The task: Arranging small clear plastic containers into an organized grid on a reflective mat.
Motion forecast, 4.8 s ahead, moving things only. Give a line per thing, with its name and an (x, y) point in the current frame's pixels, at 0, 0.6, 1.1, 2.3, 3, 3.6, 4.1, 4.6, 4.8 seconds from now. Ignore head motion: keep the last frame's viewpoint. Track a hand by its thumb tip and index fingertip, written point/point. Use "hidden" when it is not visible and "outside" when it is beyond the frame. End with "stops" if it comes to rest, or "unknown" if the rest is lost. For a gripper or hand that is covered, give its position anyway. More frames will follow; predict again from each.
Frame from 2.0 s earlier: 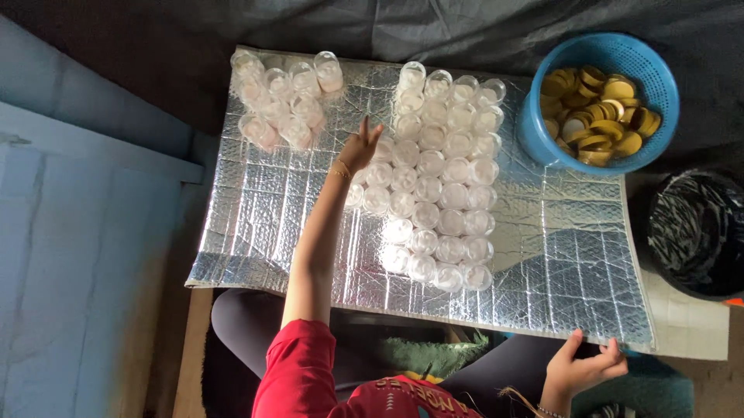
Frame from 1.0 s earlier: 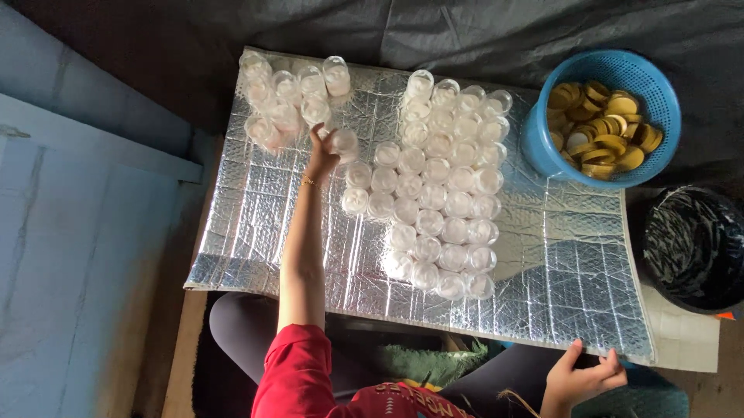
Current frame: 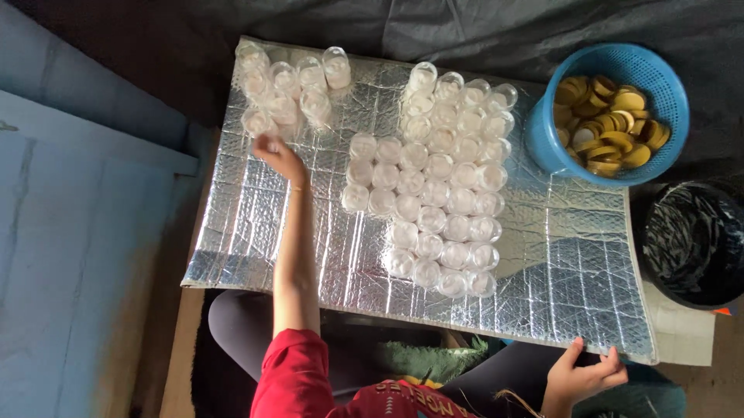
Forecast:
small clear plastic jar: (258, 123) (276, 132) (337, 123) (392, 120) stops
small clear plastic jar: (316, 108) (316, 108) (316, 108) (319, 99) (362, 117) stops
small clear plastic jar: (284, 110) (284, 110) (284, 110) (284, 110) (284, 110) (284, 107) (283, 107) (317, 181) (327, 192)
left hand: (280, 136)/(261, 129) (291, 137)/(254, 106) (345, 136)/(325, 95) (322, 107)/(293, 90) (347, 90)/(344, 91) (301, 119)/(263, 106) (298, 116)/(258, 105) (333, 190)/(299, 169) (337, 205)/(311, 180)

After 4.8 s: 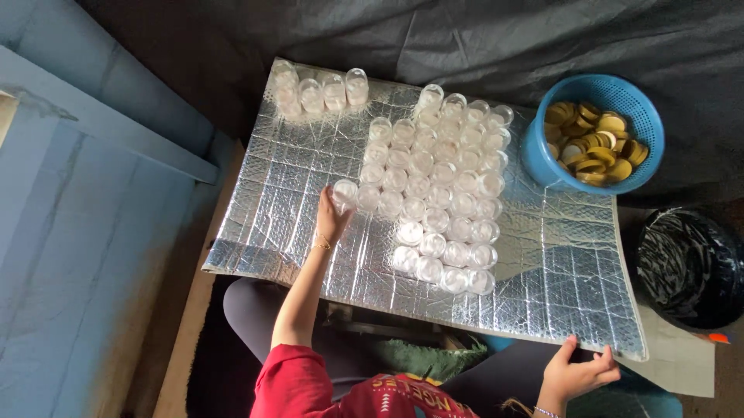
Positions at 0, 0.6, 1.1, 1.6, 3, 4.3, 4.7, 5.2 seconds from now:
small clear plastic jar: (310, 95) (310, 95) (309, 85) (347, 165) (348, 171) stops
small clear plastic jar: (334, 92) (334, 92) (334, 92) (334, 92) (346, 135) (352, 150) stops
small clear plastic jar: (357, 87) (357, 87) (357, 87) (357, 87) (357, 87) (356, 106) (359, 127) (355, 126)
left hand: (351, 208)/(329, 183) (312, 135)/(312, 103) (312, 99)/(322, 82) (338, 175)/(355, 131) (348, 150)/(349, 102) (356, 122)/(354, 78) (341, 132)/(363, 97) (284, 83)/(288, 72)

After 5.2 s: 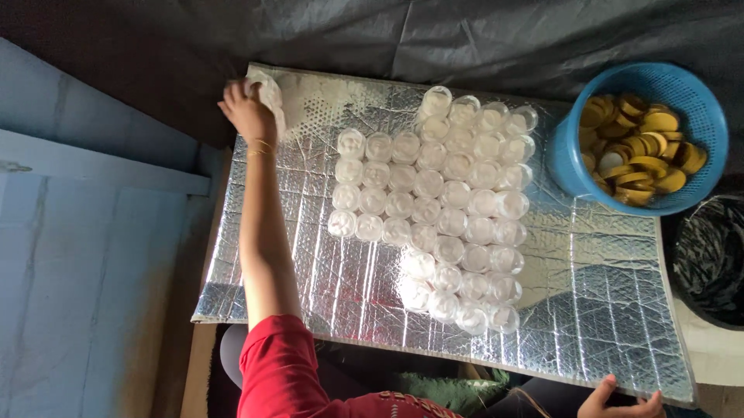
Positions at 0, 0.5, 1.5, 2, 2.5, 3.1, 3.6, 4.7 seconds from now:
small clear plastic jar: (273, 118) (280, 127) (332, 266) (376, 260) (376, 251) (388, 257) stops
small clear plastic jar: (264, 91) (268, 98) (310, 256) (350, 252) (348, 247) (361, 252) stops
left hand: (257, 99)/(260, 83) (268, 102)/(270, 112) (313, 249)/(311, 245) (358, 252)/(357, 245) (362, 242)/(330, 236) (366, 285)/(332, 262) (366, 324)/(349, 289) (352, 329)/(351, 283)
right hand: (615, 377)/(659, 393) (615, 373)/(657, 391) (597, 353)/(632, 352) (593, 379)/(641, 384) (521, 373)/(559, 370) (475, 349)/(493, 333) (485, 320)/(501, 308) (468, 333)/(484, 304)

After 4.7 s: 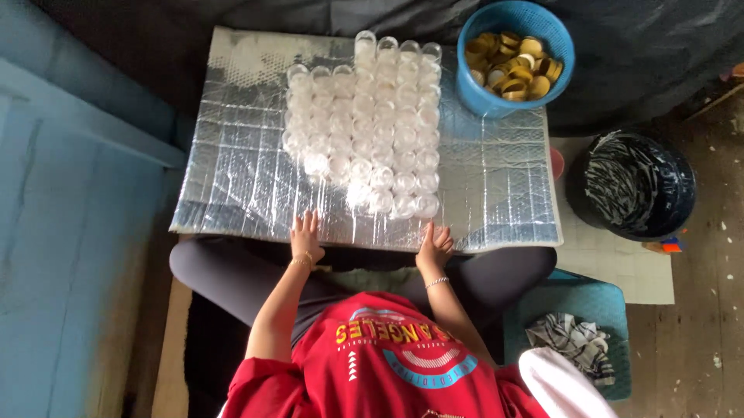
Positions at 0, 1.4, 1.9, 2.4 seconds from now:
blue plastic basket of gold lids: (514, 59) (519, 65) (511, 129) (510, 134)
left hand: (319, 250)/(315, 209) (315, 246)/(321, 210) (318, 243)/(320, 206) (253, 243)/(258, 227)
right hand: (422, 251)/(432, 222) (538, 97)/(527, 114) (502, 176)/(493, 185) (491, 172)/(492, 132)

